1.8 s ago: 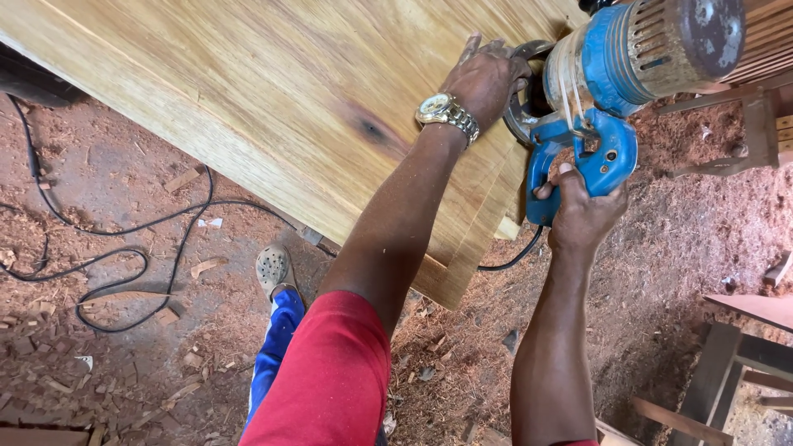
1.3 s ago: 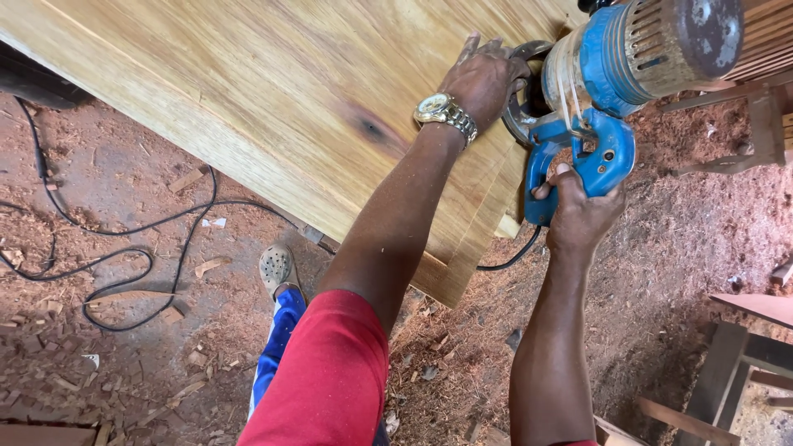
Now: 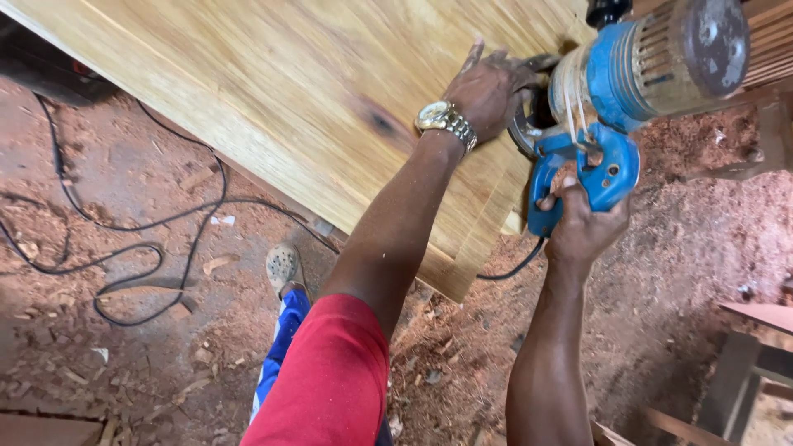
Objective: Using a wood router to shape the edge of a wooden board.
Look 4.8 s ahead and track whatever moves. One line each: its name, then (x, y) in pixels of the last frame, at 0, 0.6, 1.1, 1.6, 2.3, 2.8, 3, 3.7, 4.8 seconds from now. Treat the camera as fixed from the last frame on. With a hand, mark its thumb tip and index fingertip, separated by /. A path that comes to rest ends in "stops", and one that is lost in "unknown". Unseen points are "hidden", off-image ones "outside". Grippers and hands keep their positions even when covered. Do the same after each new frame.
blue wood router: (612, 93) (665, 104) (606, 80) (608, 82) (617, 81) (613, 79) (613, 78) (613, 74) (613, 68)
left hand: (525, 93)/(538, 77) (489, 88)/(511, 47) (532, 98)/(534, 57) (532, 93)/(531, 79) (536, 88)/(537, 74) (534, 87)/(538, 67) (534, 87)/(538, 68) (533, 80)/(532, 66) (530, 75)/(533, 58)
right hand: (570, 177)/(587, 166) (629, 181)/(660, 165) (581, 160)/(599, 144) (572, 164)/(608, 142) (580, 169)/(598, 155) (576, 166)/(593, 152) (575, 163)/(594, 150) (576, 163)/(595, 150) (576, 158)/(597, 142)

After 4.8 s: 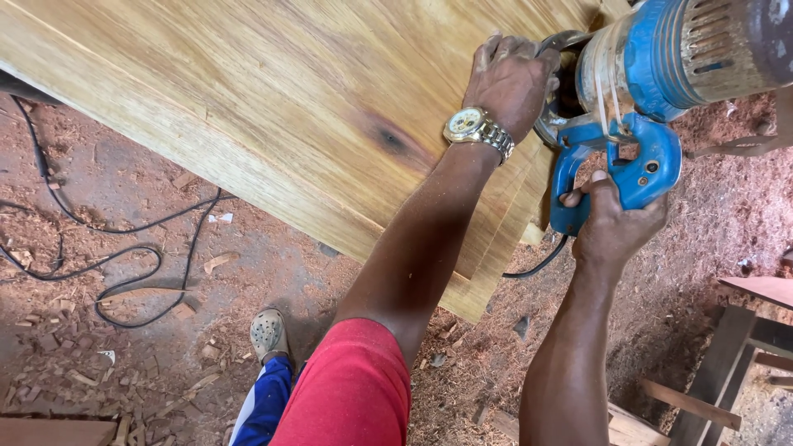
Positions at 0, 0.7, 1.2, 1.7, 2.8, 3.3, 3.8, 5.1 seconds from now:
blue wood router: (644, 78) (645, 73) (642, 71) (693, 132) (633, 101) (632, 97) (630, 96) (626, 89)
left hand: (550, 80)/(553, 61) (555, 80)/(550, 60) (554, 79)/(549, 57) (499, 57)/(518, 36) (544, 120)/(550, 81) (545, 91)/(543, 83) (543, 88)/(542, 78) (538, 84)/(537, 76)
right hand: (599, 175)/(623, 160) (600, 173)/(621, 158) (601, 169)/(621, 152) (644, 217)/(685, 195) (600, 188)/(625, 160) (592, 183)/(619, 167) (591, 180)/(622, 163) (584, 177)/(611, 162)

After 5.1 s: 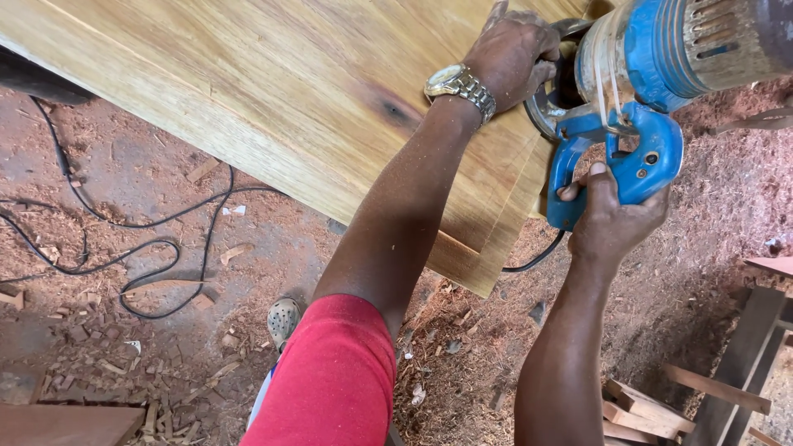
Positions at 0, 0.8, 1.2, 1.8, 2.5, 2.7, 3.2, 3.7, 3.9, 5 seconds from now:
blue wood router: (644, 71) (645, 64) (645, 60) (647, 54) (725, 181) (691, 215) (646, 161) (651, 84) (653, 75) (653, 61)
left hand: (550, 69)/(549, 61) (549, 62)/(555, 49) (552, 60)/(555, 42) (553, 56)/(554, 40) (525, 54)/(551, 32) (526, 56)/(553, 40) (542, 114)/(543, 79) (562, 90)/(565, 62) (565, 77)/(565, 64) (567, 62)/(563, 56)
right hand: (599, 165)/(628, 149) (605, 160)/(633, 143) (605, 158)/(632, 143) (606, 155)/(636, 134) (668, 272)/(720, 251) (638, 301)/(677, 286) (603, 233)/(626, 226) (609, 159)/(639, 144) (610, 153)/(635, 141) (610, 145)/(635, 131)

